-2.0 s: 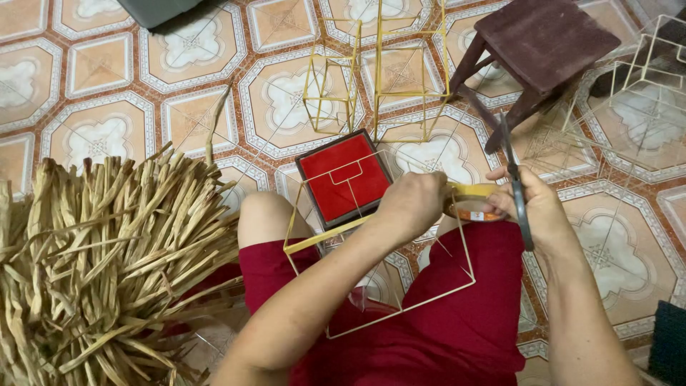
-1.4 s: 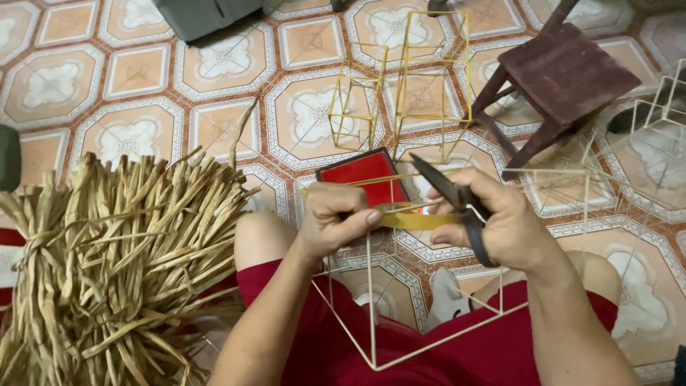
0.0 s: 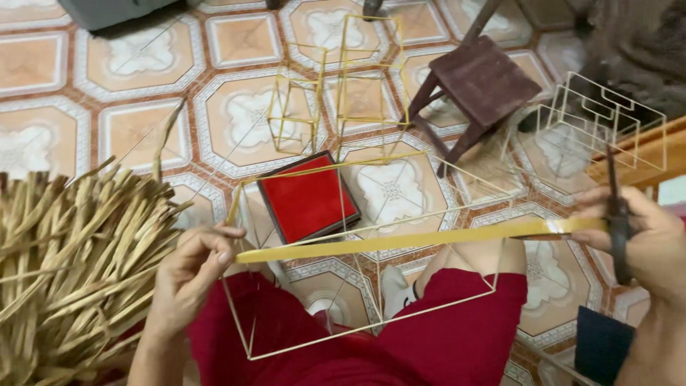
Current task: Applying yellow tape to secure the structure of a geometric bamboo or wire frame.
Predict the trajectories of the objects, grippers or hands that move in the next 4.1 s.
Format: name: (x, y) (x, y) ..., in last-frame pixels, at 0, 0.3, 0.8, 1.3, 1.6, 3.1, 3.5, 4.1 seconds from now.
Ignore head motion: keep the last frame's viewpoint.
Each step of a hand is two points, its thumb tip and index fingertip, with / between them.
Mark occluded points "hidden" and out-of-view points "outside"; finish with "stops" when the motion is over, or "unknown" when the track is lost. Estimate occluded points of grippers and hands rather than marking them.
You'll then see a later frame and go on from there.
rectangular wire basket frame: (370, 252) (377, 249) (378, 245) (379, 238) (374, 239) (295, 245) (298, 245) (362, 257)
roll of yellow tape: (557, 227) (576, 207) (529, 197) (491, 212) (488, 210) hidden hidden (538, 337)
black scissors: (617, 218) (617, 192) (561, 177) (544, 194) (534, 196) hidden hidden hidden
left hand: (228, 253)/(231, 260) (230, 249)/(234, 256) (237, 242)/(240, 228) (363, 211)/(346, 209) (405, 200)/(378, 184) (310, 270)/(311, 271) (292, 275)/(300, 262) (291, 271)/(295, 267)
right hand: (581, 231)/(585, 204) (583, 216)/(597, 195) (533, 196)/(542, 178) (514, 199)/(522, 187) (505, 199)/(514, 188) unknown

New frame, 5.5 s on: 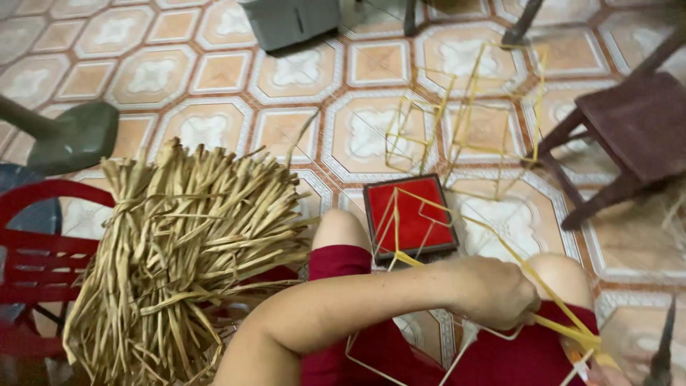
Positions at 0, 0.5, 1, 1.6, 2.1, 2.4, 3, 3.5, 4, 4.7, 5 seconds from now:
rectangular wire basket frame: (456, 306) (433, 267) (447, 259) (436, 268) (441, 275) (454, 285) (462, 277) (468, 273) (450, 279) (473, 299) (507, 259)
roll of yellow tape: (595, 359) hidden hidden (448, 249) (480, 244) (605, 273) (604, 299) (551, 285) (510, 296) (493, 250) (450, 277)
black scissors: (662, 348) hidden hidden (465, 248) (500, 236) (545, 252) (673, 297) (610, 284) (583, 295) (547, 258) (497, 259)
left hand: (520, 310)/(508, 306) (562, 327)/(580, 320) (501, 222)/(506, 239) (411, 240)/(406, 240) (440, 235)/(440, 241) (422, 251)/(420, 252) (405, 235)/(402, 243) (414, 222)/(407, 222) (500, 269)/(509, 261) (437, 227)/(439, 239) (394, 250)/(398, 278)

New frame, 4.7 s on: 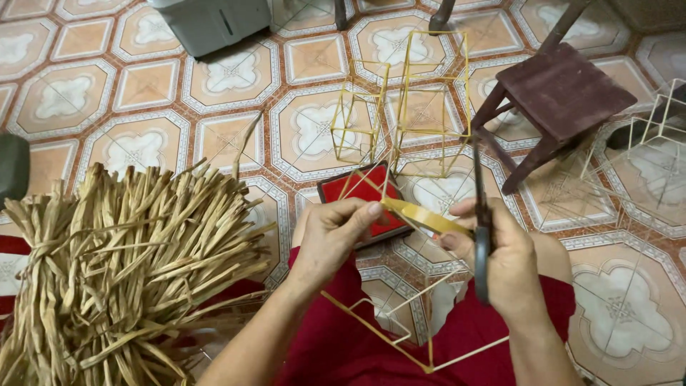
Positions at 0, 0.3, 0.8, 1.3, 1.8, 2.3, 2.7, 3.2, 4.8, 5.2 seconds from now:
rectangular wire basket frame: (423, 273) (448, 227) (426, 256) (418, 265) (415, 256) (417, 255) (409, 261) (406, 265) (414, 255) (414, 269)
roll of yellow tape: (434, 222) (399, 256) (371, 252) (399, 245) (552, 254) (520, 244) (519, 244) (525, 240) hidden (626, 229)
black scissors: (481, 220) (438, 230) (391, 228) (421, 208) (594, 232) (548, 222) (550, 224) (572, 233) hidden outside
left hand: (378, 210)/(383, 221) (342, 242)/(352, 269) (336, 247)/(328, 240) (345, 253)/(347, 253) (337, 257)/(334, 252) (355, 252)/(350, 245) (458, 243)/(459, 230) (487, 242)/(476, 232) (283, 261)/(283, 261) (260, 255)/(265, 264)
right hand: (449, 234)/(455, 212) (413, 255)/(417, 226) (376, 255)/(389, 231) (421, 242)/(419, 216) (560, 255)/(573, 231) (526, 242)/(538, 222) (522, 240)/(535, 222) (534, 248)/(534, 220) unknown

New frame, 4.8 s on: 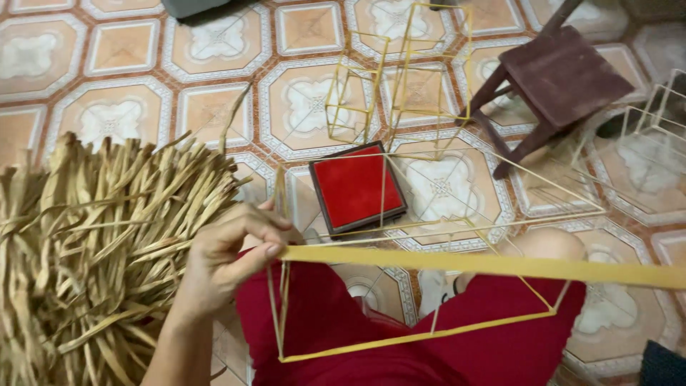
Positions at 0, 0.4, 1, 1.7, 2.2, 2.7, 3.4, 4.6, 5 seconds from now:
rectangular wire basket frame: (418, 247) (415, 260) (409, 263) (407, 260) (410, 256) (417, 256) (415, 310) (420, 289) (434, 295)
roll of yellow tape: hidden (622, 222) (597, 223) (537, 245) (543, 258) (663, 232) (404, 269) (571, 342) (566, 335)
black scissors: hidden outside (656, 197) (615, 227) (605, 237) (553, 247) (442, 267) (635, 359) (625, 329)
left hand: (279, 251)/(279, 252) (253, 244)/(258, 254) (252, 252)/(260, 251) (436, 238)/(408, 239) (582, 236)/(567, 224) (648, 246)/(634, 228) (362, 251)/(367, 244) (343, 253)/(342, 255) (358, 250)/(366, 251)

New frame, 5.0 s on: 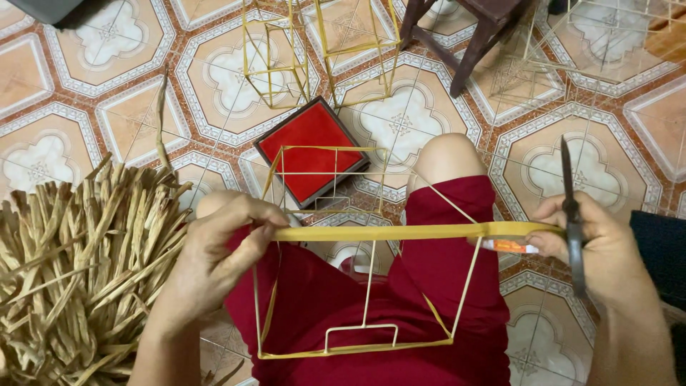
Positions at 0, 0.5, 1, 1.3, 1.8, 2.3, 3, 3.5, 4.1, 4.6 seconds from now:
rectangular wire basket frame: (362, 249) (349, 263) (331, 266) (325, 249) (387, 220) (383, 212) (346, 230) (348, 226) (353, 219) (341, 218)
roll of yellow tape: (520, 238) (488, 224) (506, 193) (355, 196) (246, 223) (369, 223) (551, 137) (519, 144) (521, 147) (516, 143)
black scissors: (572, 214) (534, 187) (480, 175) (405, 158) (251, 204) (444, 175) (598, 103) (547, 109) (556, 116) (551, 109)
left hand: (268, 230)/(279, 228) (458, 229)/(453, 220) (451, 242)/(435, 223) (308, 192)/(305, 200) (202, 201)/(220, 216) (202, 225)/(207, 218) (180, 213)/(192, 218) (199, 214)/(210, 204) (352, 173)/(335, 171) (460, 139)/(460, 129)
right hand: (535, 235)/(534, 215) (509, 206)/(508, 196) (516, 175)/(515, 159) (380, 215)/(369, 173) (249, 240)/(258, 201) (408, 229)/(392, 185) (561, 126)/(568, 108) (518, 131)/(524, 113) (527, 131)/(530, 120) (521, 130)/(526, 113)

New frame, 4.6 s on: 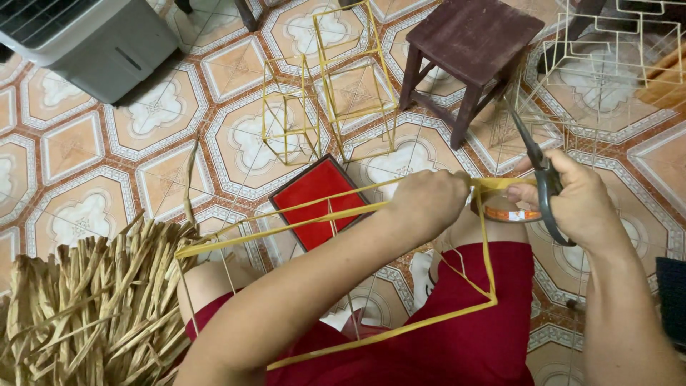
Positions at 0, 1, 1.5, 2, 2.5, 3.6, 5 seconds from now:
rectangular wire basket frame: (341, 268) (332, 274) (337, 272) (336, 273) (334, 270) (344, 258) (361, 223)
roll of yellow tape: (508, 200) (514, 196) (521, 193) (534, 193) (546, 165) (235, 77) (277, 167)
black scissors: (539, 169) (552, 188) (572, 289) (518, 253) (516, 233) (513, 123) (398, 303)
left hand: (453, 195)/(454, 185) (479, 199)/(486, 194) (497, 191)/(506, 186) (499, 191)/(513, 188) (503, 175)/(519, 163) (209, 153)/(218, 140) (273, 195)/(276, 183)
right hand: (511, 188)/(516, 172) (512, 207)/(530, 179) (553, 296)/(540, 269) (495, 253)/(483, 255) (493, 222)/(475, 243) (468, 147)/(470, 140) (400, 299)/(394, 290)

